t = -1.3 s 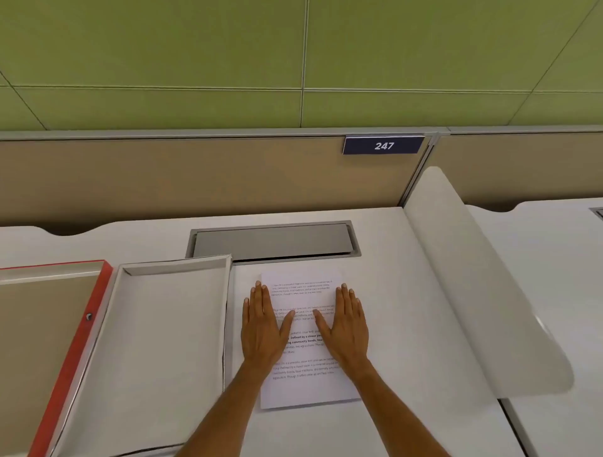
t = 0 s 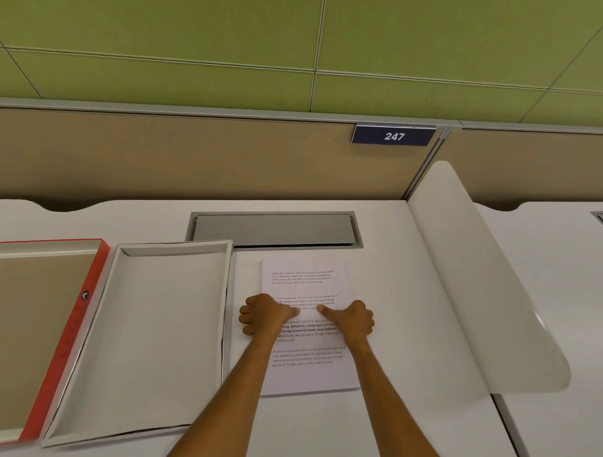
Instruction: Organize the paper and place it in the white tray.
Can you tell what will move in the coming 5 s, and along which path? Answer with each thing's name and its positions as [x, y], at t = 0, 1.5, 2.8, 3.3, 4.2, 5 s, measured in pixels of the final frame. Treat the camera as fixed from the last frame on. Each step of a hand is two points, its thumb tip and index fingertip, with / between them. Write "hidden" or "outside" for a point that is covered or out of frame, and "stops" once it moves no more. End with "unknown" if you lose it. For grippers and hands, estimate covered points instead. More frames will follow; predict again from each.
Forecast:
stack of printed paper: [307, 323] [336, 283] [328, 293] [315, 305] [207, 326] [146, 331]
left hand: [301, 311]/[262, 308] [306, 290]/[289, 276] [305, 297]/[283, 274] [299, 290]/[277, 277] [192, 312]/[175, 301] [133, 320]/[117, 306]
right hand: [318, 306]/[347, 312] [342, 293]/[361, 279] [337, 301]/[367, 280] [331, 298]/[359, 291] [227, 312]/[254, 304] [168, 318]/[198, 305]

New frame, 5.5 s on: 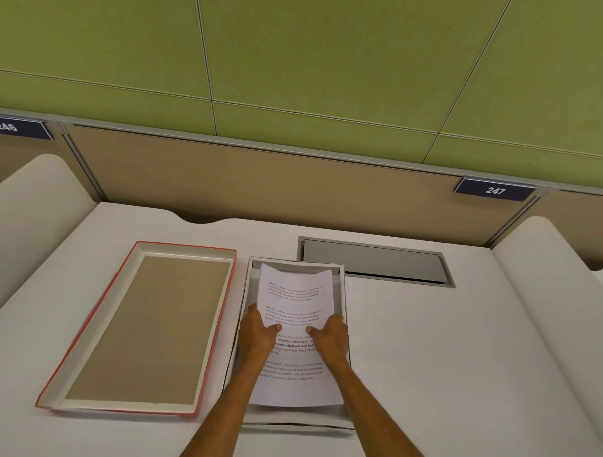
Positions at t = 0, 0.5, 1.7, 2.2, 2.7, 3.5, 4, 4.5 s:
left hand: [280, 325]/[268, 311] [278, 325]/[265, 312] [279, 332]/[260, 325] [287, 332]/[252, 314] [281, 349]/[277, 354] [291, 368]/[290, 367] [288, 370]/[286, 366] [284, 373]/[285, 364]
right hand: [308, 327]/[325, 321] [308, 326]/[325, 320] [320, 328]/[333, 329] [320, 331]/[338, 330] [318, 286]/[328, 275] [292, 290]/[298, 274] [290, 293]/[295, 276] [289, 295]/[295, 275]

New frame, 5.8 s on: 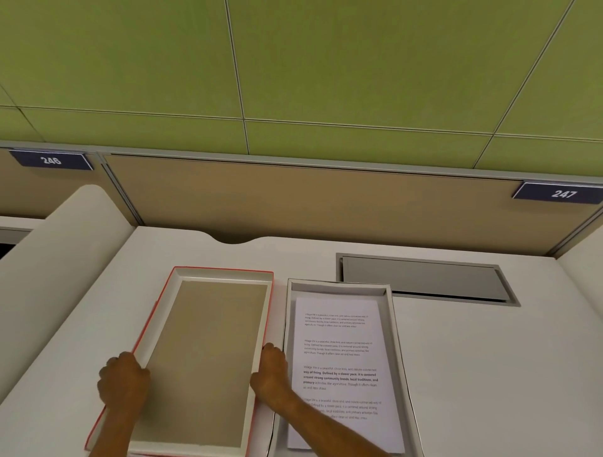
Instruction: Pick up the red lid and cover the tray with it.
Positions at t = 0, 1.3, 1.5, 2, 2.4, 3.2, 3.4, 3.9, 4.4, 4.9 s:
red box lid: [196, 356] [236, 342] [241, 342] [269, 351] [337, 369] [343, 360] [344, 362] [344, 370] stops
left hand: [143, 378]/[129, 379] [208, 329]/[193, 319] [214, 325]/[211, 336] [239, 341]/[254, 362] [267, 343]/[274, 335] [283, 340]/[277, 323] [284, 342]/[277, 324] [294, 342]/[283, 324] [319, 347]/[305, 322] [322, 350]/[307, 321]
right hand: [256, 381]/[257, 360] [216, 303]/[225, 292] [229, 306]/[239, 294] [300, 314]/[293, 299] [411, 337]/[405, 332] [408, 349]/[402, 341] [408, 351]/[402, 342] [395, 350]/[408, 330] [366, 353]/[380, 325] [366, 358]/[380, 328]

